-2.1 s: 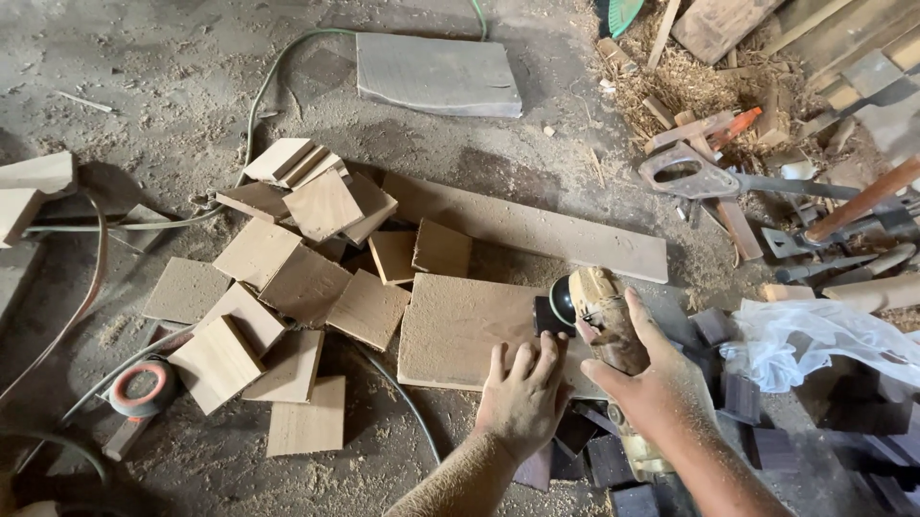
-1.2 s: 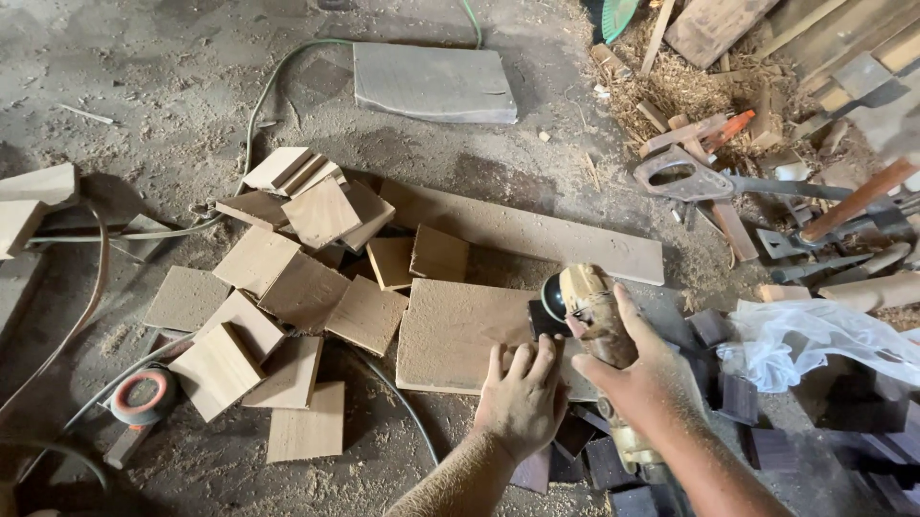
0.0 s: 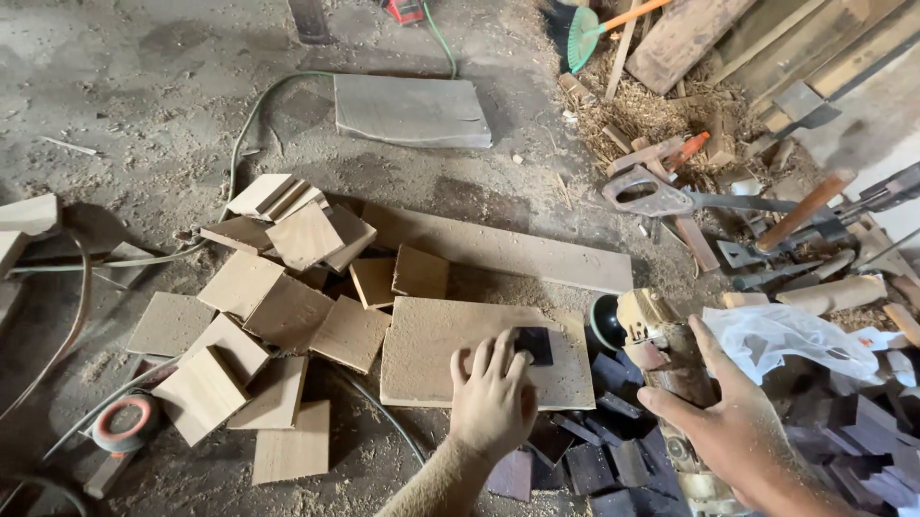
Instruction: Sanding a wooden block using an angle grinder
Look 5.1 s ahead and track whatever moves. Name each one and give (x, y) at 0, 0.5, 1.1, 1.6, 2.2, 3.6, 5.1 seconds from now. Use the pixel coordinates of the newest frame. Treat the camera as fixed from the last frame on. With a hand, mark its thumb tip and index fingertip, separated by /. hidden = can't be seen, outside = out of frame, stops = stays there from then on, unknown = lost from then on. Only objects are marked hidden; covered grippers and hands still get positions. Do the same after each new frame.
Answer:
dusty yellow angle grinder: (674, 371) (633, 362) (612, 373) (602, 366) (592, 363) (568, 362) (580, 358)
left hand: (528, 388)/(519, 356) (579, 412)/(546, 358) (585, 422)/(550, 362) (582, 427)/(544, 361) (581, 433)/(546, 363) (577, 432)/(541, 372) (580, 432)/(541, 362)
right hand: (648, 399)/(695, 325) (610, 392)/(650, 316) (591, 402)/(629, 323) (584, 397)/(617, 317) (574, 394)/(607, 314) (552, 392)/(578, 310) (562, 387)/(592, 306)

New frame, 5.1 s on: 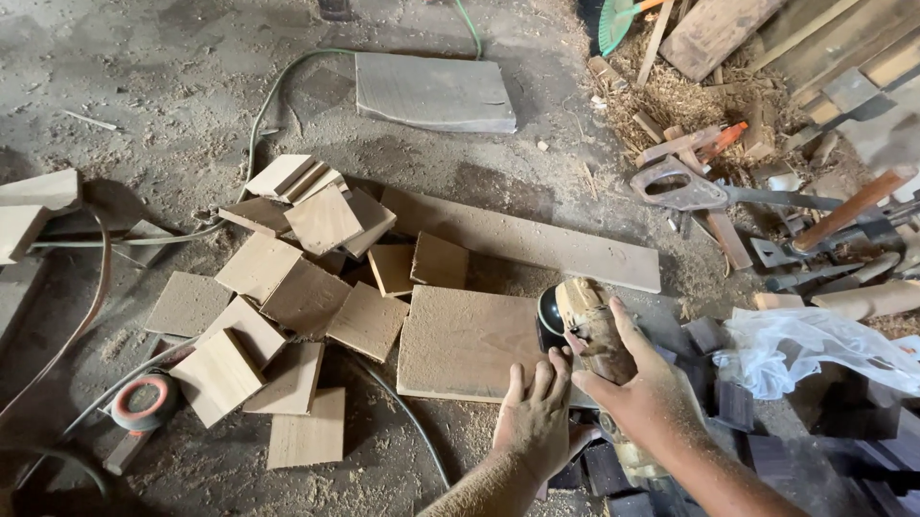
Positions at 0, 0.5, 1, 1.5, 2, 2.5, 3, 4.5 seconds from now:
dusty yellow angle grinder: (604, 353) (603, 352) (666, 355) (701, 363) (728, 374) (831, 433) (822, 449) (650, 375)
small dark square wooden block: (552, 336) (551, 337) (558, 330) (561, 332) (577, 346) hidden hidden hidden
left hand: (597, 427)/(559, 354) (596, 428)/(560, 355) (598, 425)/(564, 353) (558, 352)/(537, 307) (585, 375)/(561, 332) (661, 465)/(648, 446) (680, 472)/(646, 450) (569, 354)/(552, 342)
right hand: (583, 383)/(619, 300) (583, 380)/(617, 299) (633, 374)/(689, 297) (668, 380)/(727, 306) (694, 393)/(757, 318) (810, 464)/(853, 363) (805, 501)/(859, 393) (630, 420)/(662, 331)

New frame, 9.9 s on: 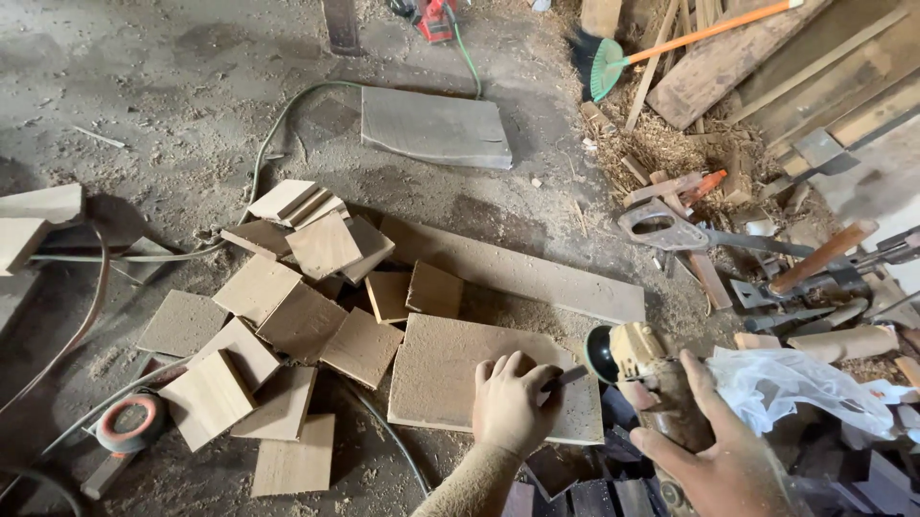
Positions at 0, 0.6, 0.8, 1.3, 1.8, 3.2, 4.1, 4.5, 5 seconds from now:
dusty yellow angle grinder: (667, 402) (648, 408) (636, 405) (637, 406) (690, 400) (632, 399) (631, 400) (652, 394) (683, 392)
small dark square wooden block: (566, 378) (561, 381) (554, 383) (555, 381) (568, 366) (548, 365) (548, 367) (558, 361) (561, 358)
left hand: (557, 385)/(552, 379) (559, 388)/(547, 379) (561, 387)/(545, 381) (558, 387)/(546, 381) (559, 381)/(543, 374) (552, 372)/(544, 363) stops
right hand: (646, 444)/(686, 365) (630, 450)/(660, 363) (621, 454)/(649, 363) (622, 452)/(650, 363) (661, 440)/(714, 360) (614, 436)/(645, 344) (616, 438)/(645, 345) (629, 426)/(665, 338) (654, 422)/(706, 339)

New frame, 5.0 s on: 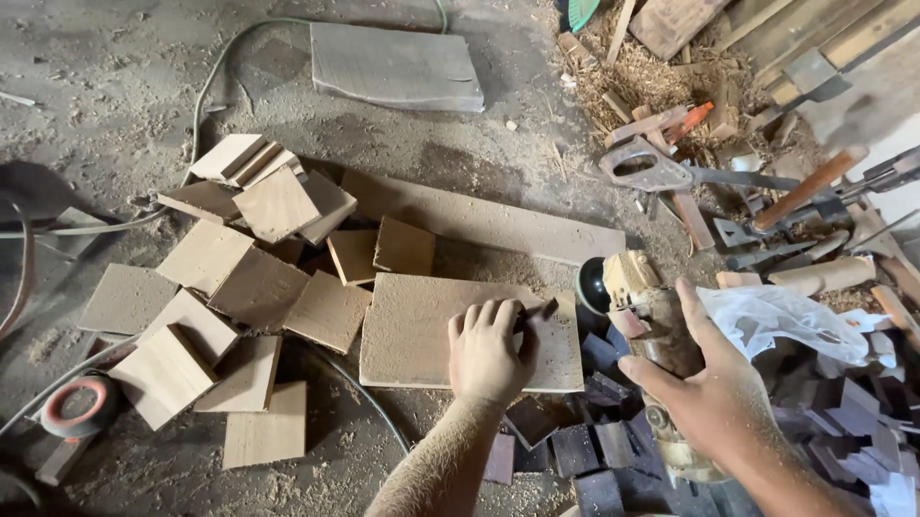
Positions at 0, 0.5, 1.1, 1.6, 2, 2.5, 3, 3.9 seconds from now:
dusty yellow angle grinder: (660, 340) (629, 344) (605, 352) (624, 345) (651, 347) (613, 332) (593, 330) (561, 331)
small dark square wooden block: (538, 313) (533, 318) (524, 324) (529, 315) (529, 316) (525, 310) (523, 310) (516, 314)
left hand: (532, 330)/(516, 317) (531, 327)/(518, 315) (530, 327)/(516, 314) (530, 327)/(516, 319) (512, 342)/(522, 297) (536, 345)/(529, 330) (539, 361)/(533, 327) (536, 365)/(530, 334)
right hand: (630, 372)/(684, 284) (606, 382)/(643, 293) (587, 394)/(620, 296) (602, 379)/(638, 291) (622, 372)/(675, 295) (586, 358)/(634, 280) (569, 357)/(607, 278) (544, 360)/(577, 274)

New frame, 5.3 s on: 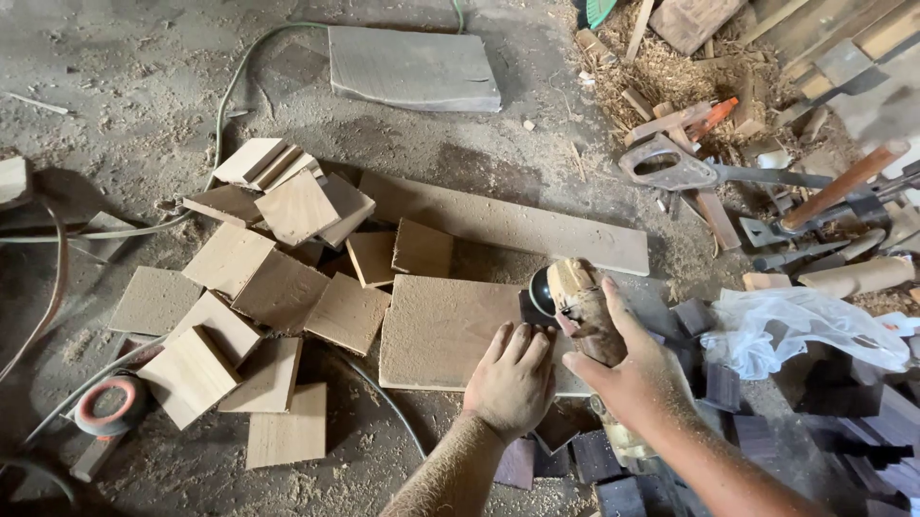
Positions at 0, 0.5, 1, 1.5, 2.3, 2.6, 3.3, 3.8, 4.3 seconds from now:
dusty yellow angle grinder: (595, 335) (597, 335) (577, 337) (603, 336) (628, 337) (647, 337) (639, 336) (623, 335) (614, 339)
left hand: (555, 366)/(547, 329) (557, 368)/(549, 324) (555, 372)/(550, 344) (557, 368)/(551, 328) (554, 368)/(546, 328) (534, 350)/(533, 316) (569, 349)/(534, 299) (586, 403)/(549, 339) (583, 405)/(546, 336)
right hand: (575, 364)/(611, 279) (578, 368)/(615, 279) (559, 368)/(594, 283) (580, 366)/(619, 280) (602, 362)/(645, 279) (618, 361)/(668, 283) (611, 362)/(660, 288) (598, 363)/(644, 286) (591, 368)/(632, 286)

